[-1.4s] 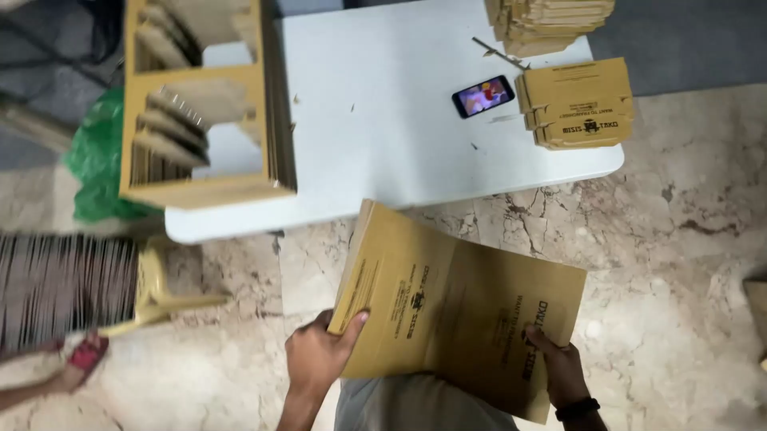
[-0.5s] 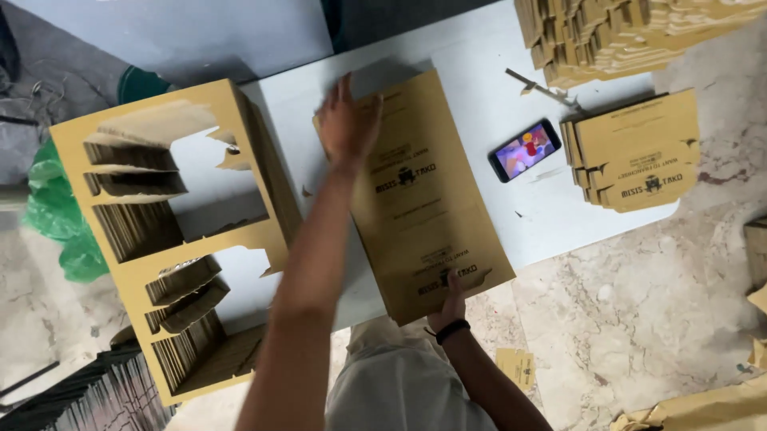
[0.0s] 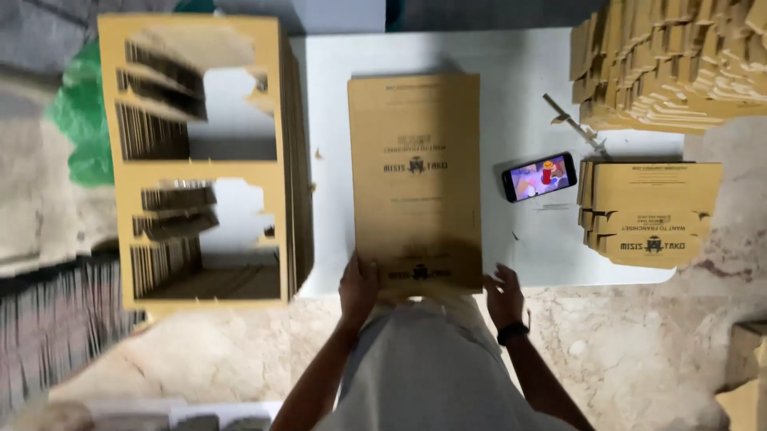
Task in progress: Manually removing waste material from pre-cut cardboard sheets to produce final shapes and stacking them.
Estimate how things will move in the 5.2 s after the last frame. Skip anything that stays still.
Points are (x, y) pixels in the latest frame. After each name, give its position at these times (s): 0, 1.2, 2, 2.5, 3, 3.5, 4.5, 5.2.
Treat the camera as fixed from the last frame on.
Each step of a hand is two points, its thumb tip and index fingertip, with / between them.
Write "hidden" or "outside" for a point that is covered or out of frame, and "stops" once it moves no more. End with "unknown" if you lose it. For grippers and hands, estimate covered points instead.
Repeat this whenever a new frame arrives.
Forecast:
left hand: (374, 261)/(357, 250) (372, 279)/(342, 264) (364, 263)/(348, 260) (364, 271)/(353, 263) (370, 265)/(358, 256) (364, 266)/(353, 261) (370, 264)/(361, 254) (353, 250)/(341, 227)
right hand: (484, 276)/(499, 265) (454, 282)/(469, 260) (462, 271)/(474, 258) (463, 271)/(472, 259) (521, 237)/(534, 220) (536, 198)/(535, 165) (511, 250)/(516, 230) (491, 221)/(485, 209)

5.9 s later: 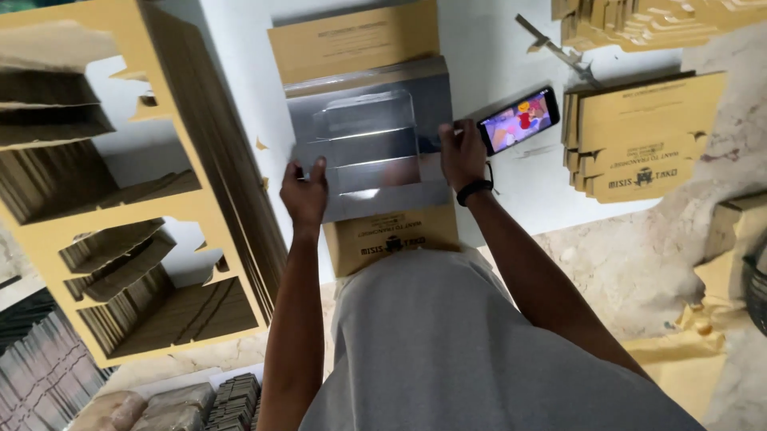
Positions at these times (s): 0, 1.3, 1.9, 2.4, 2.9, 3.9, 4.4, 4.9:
stack of printed brown cardboard sheets: (369, 138) (379, 156) (379, 141) (382, 133) (394, 144) (383, 162) (381, 165) (376, 159)
left hand: (323, 162)/(308, 167) (366, 256)/(344, 241) (320, 174)/(304, 166) (314, 174)/(306, 168) (331, 227)/(315, 203) (329, 244)/(304, 214) (372, 289)/(336, 255) (357, 292)/(337, 262)
right hand: (444, 125)/(452, 128) (461, 220)/(461, 209) (440, 153)/(451, 138) (447, 153)/(452, 148) (467, 188)/(474, 175) (462, 203)/(454, 178) (457, 269)/(465, 224) (458, 260)/(452, 238)

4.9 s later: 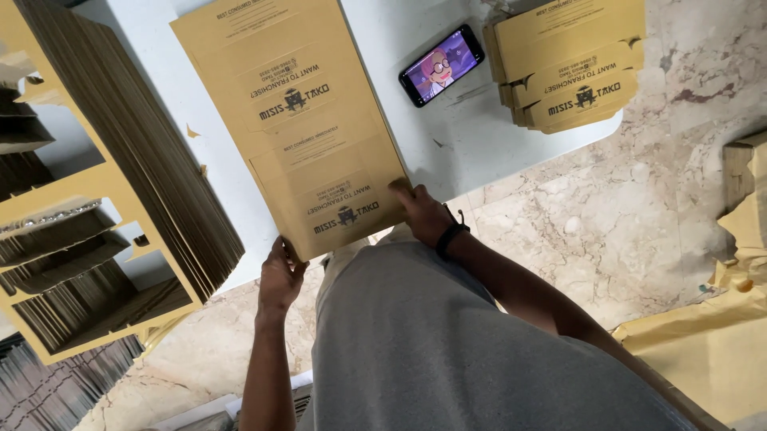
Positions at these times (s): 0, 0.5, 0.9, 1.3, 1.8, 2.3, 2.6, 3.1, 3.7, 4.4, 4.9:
stack of printed brown cardboard sheets: (300, 122) (300, 119) (299, 118) (300, 121) (292, 116) (291, 115) (293, 116) (290, 116) stops
left hand: (307, 263)/(283, 236) (310, 263)/(284, 235) (281, 219)/(281, 218) (269, 186)/(272, 199) (272, 189)/(269, 195) (269, 186)/(272, 201) (272, 196)/(276, 209) (273, 215)/(271, 217) (276, 203)/(280, 209) (285, 220)/(281, 230) (291, 230)/(291, 232)
right hand: (407, 216)/(396, 193) (409, 215)/(392, 188) (413, 213)/(390, 185) (333, 193)/(337, 193) (263, 199)/(281, 203) (255, 193)/(276, 196) (269, 187)/(278, 196) (273, 205)/(293, 221) (253, 211)/(278, 220) (262, 211)/(285, 223) (282, 219)/(292, 216)

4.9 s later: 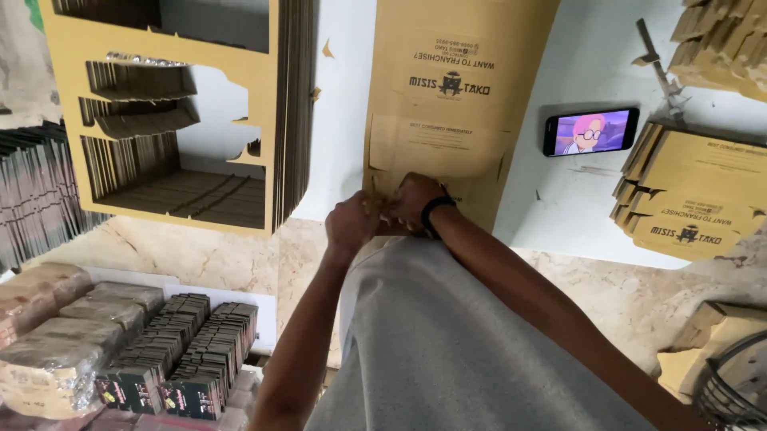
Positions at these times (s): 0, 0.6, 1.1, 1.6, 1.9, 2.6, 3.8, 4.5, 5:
stack of printed brown cardboard sheets: (447, 102) (446, 102) (445, 104) (445, 109) (448, 103) (441, 110) (433, 111) (447, 105) (445, 104)
left hand: (374, 206)/(368, 204) (380, 190)/(369, 189) (381, 193)/(374, 187) (396, 190)/(369, 183) (380, 184)/(365, 191) (378, 208)/(345, 171) (451, 223)/(477, 166) (505, 182)/(473, 100) (479, 187)/(467, 120)
right hand: (387, 202)/(402, 207) (401, 203)/(409, 206) (399, 205)/(401, 206) (398, 197)/(398, 207) (396, 213)/(401, 211) (482, 233)/(475, 232) (441, 240)/(445, 236) (469, 192)/(479, 210) (472, 194)/(482, 218)

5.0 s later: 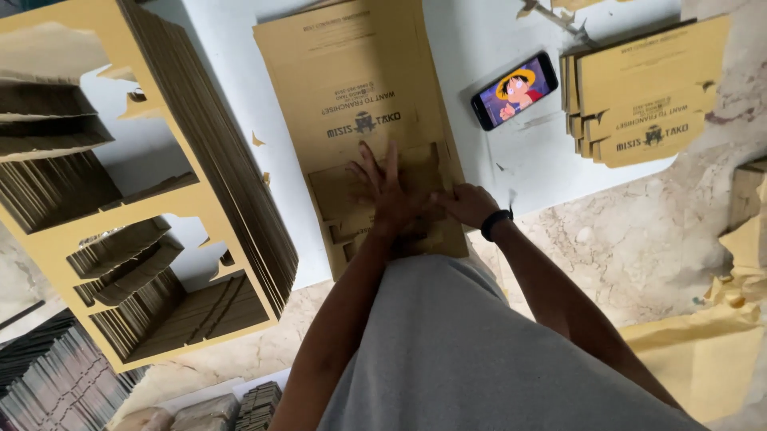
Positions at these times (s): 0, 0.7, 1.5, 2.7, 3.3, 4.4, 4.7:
left hand: (432, 190)/(390, 141) (434, 197)/(401, 149) (432, 201)/(404, 148) (338, 229)/(302, 212) (332, 206)/(337, 220) (344, 230)/(341, 247) (350, 230)/(347, 248)
right hand: (430, 199)/(454, 211) (432, 198)/(453, 213) (431, 187)/(436, 209) (442, 187)/(442, 195) (350, 237)/(363, 239) (358, 230)/(368, 239) (362, 226)/(368, 232)

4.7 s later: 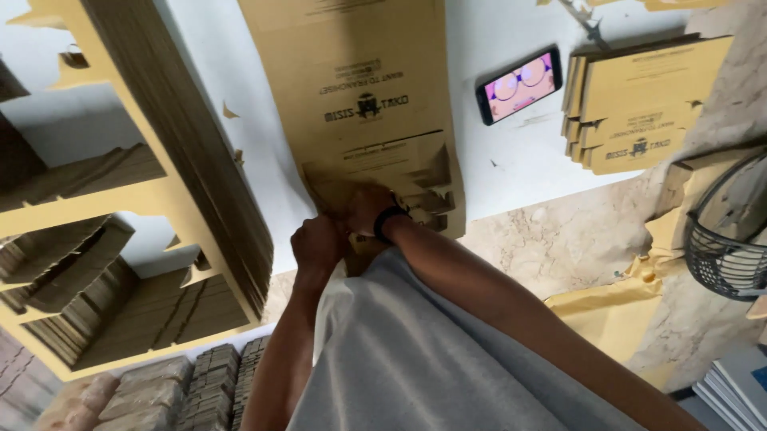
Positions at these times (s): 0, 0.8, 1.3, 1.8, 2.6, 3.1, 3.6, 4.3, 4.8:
stack of printed brown cardboard sheets: (369, 123) (374, 122) (370, 122) (374, 122) (379, 140) (382, 162) (391, 200) (395, 201) (431, 167)
bundle of die-cut cardboard box blanks: hidden hidden hidden hidden (391, 220) (393, 232) (393, 223) (398, 228) (400, 383)
left hand: (337, 222)/(333, 240) (340, 213)/(330, 205) (321, 202)/(332, 212) (346, 205)/(337, 214) (319, 207)/(322, 210) (366, 262)/(342, 243) (331, 221)/(308, 210) (336, 196)/(317, 199) (363, 340)/(350, 325)
right hand: (352, 219)/(357, 226) (357, 214)/(364, 225) (351, 221)/(361, 230) (359, 203)/(366, 216) (395, 310)/(391, 271) (422, 236)/(424, 214) (430, 234)/(430, 221) (432, 222)/(432, 212) (428, 227)/(426, 220)

